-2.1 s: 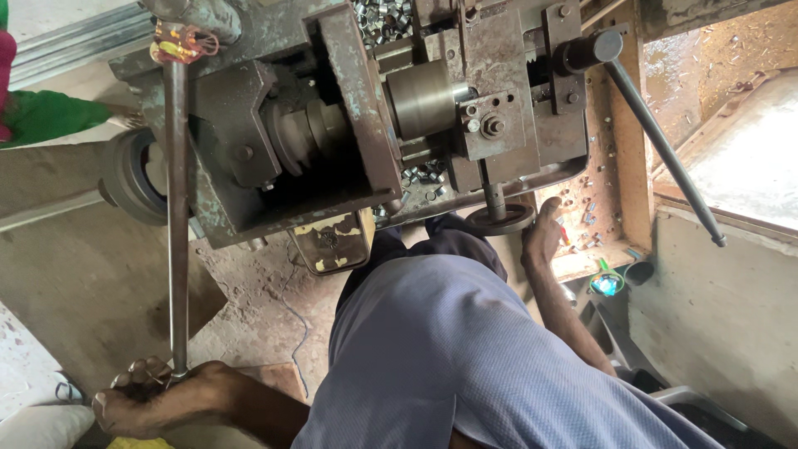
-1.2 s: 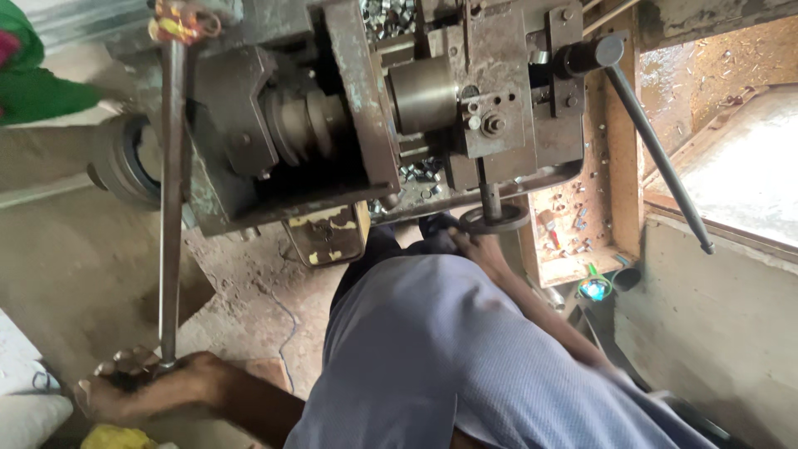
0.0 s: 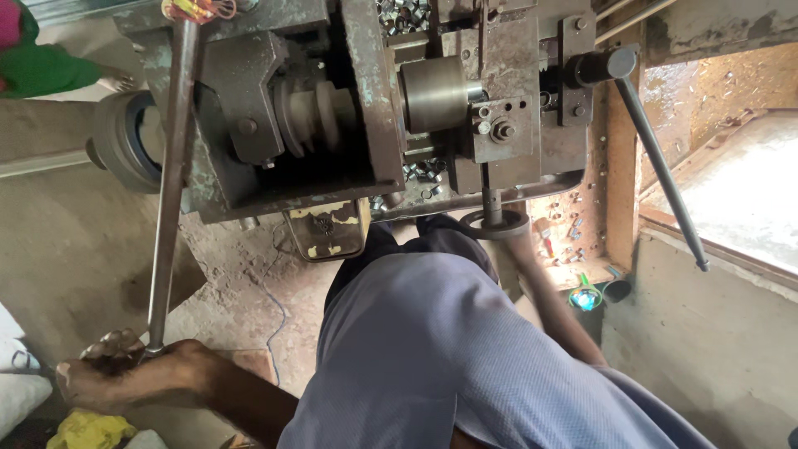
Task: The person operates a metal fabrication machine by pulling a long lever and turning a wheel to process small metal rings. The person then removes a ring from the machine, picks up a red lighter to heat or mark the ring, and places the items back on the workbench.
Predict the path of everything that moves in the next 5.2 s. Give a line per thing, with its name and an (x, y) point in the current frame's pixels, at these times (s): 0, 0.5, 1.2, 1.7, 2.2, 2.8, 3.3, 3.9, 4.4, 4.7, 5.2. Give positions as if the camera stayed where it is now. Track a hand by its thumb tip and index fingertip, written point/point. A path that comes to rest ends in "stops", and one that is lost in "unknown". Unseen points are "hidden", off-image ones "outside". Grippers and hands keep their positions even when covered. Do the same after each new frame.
right hand: (499, 227)/(493, 217) (551, 212)/(512, 225) (491, 228)/(484, 241) (463, 241)/(463, 243) (495, 242)/(497, 229) (549, 215)/(513, 221) (551, 207)/(509, 218) (511, 236)/(501, 236) (458, 233)/(464, 232) (499, 223)/(491, 224) (548, 210)/(511, 219)

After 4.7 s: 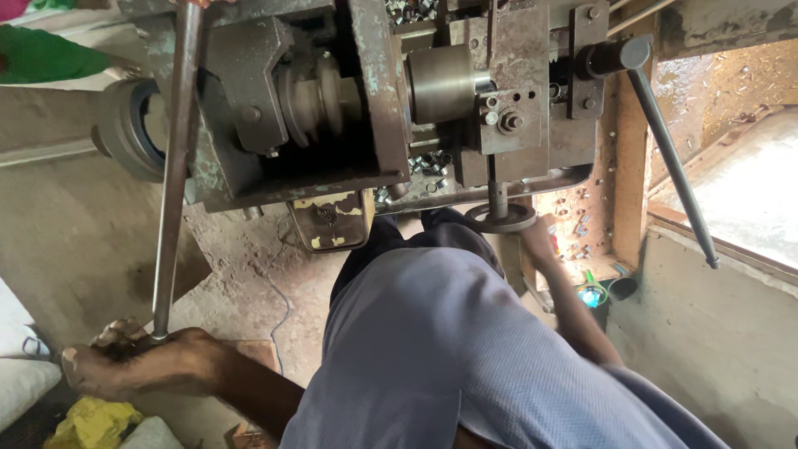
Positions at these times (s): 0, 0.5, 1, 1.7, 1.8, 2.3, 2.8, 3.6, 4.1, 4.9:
left hand: (75, 354)/(87, 347) (77, 364)/(86, 345) (74, 363)/(85, 347) (80, 359)/(107, 343) (93, 357)/(111, 345) (74, 362)/(82, 350) (76, 363)/(86, 350) (79, 362)/(93, 346) (79, 357)/(106, 341) (74, 361)/(85, 345)
right hand: (504, 219)/(495, 220) (555, 206)/(516, 215) (555, 200)/(512, 212) (483, 239)/(473, 246) (474, 227)/(472, 232) (514, 236)/(499, 237) (547, 208)/(515, 217) (508, 222)/(500, 226) (468, 240)/(468, 250) (468, 235)/(466, 231)

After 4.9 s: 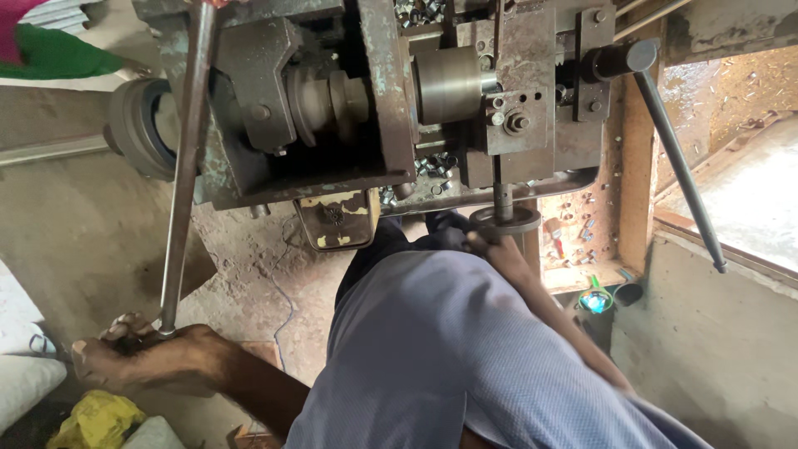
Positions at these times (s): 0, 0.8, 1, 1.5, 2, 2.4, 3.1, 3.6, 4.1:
long steel lever: (186, 168) (185, 168) (188, 168) (187, 169) (188, 169) (208, 169) (183, 172) stops
left hand: (84, 354)/(95, 338) (82, 353)/(99, 340) (86, 354)/(104, 338) (87, 356)/(97, 329) (86, 357)/(103, 337) (174, 332)/(144, 338) (79, 355)/(94, 344) (83, 353)/(100, 339) (79, 356)/(102, 338)
right hand: (474, 236)/(472, 233) (564, 205)/(520, 222) (542, 214)/(517, 236) (507, 244)/(494, 250) (469, 239)/(471, 246) (465, 228)/(467, 230) (484, 243)/(478, 242) (563, 209)/(520, 222) (559, 208)/(518, 216)

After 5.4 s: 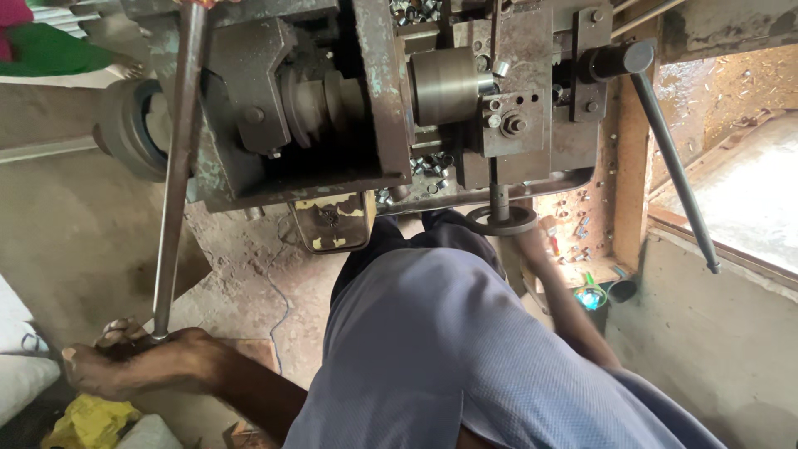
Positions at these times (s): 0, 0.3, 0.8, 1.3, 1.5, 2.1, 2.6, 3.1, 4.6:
right hand: (503, 224)/(498, 222) (526, 224)/(507, 228) (560, 208)/(517, 214) (472, 224)/(480, 215) (516, 222)/(508, 219) (461, 234)/(464, 225) (501, 227)/(491, 237) (561, 209)/(517, 215) (520, 234)/(511, 226)

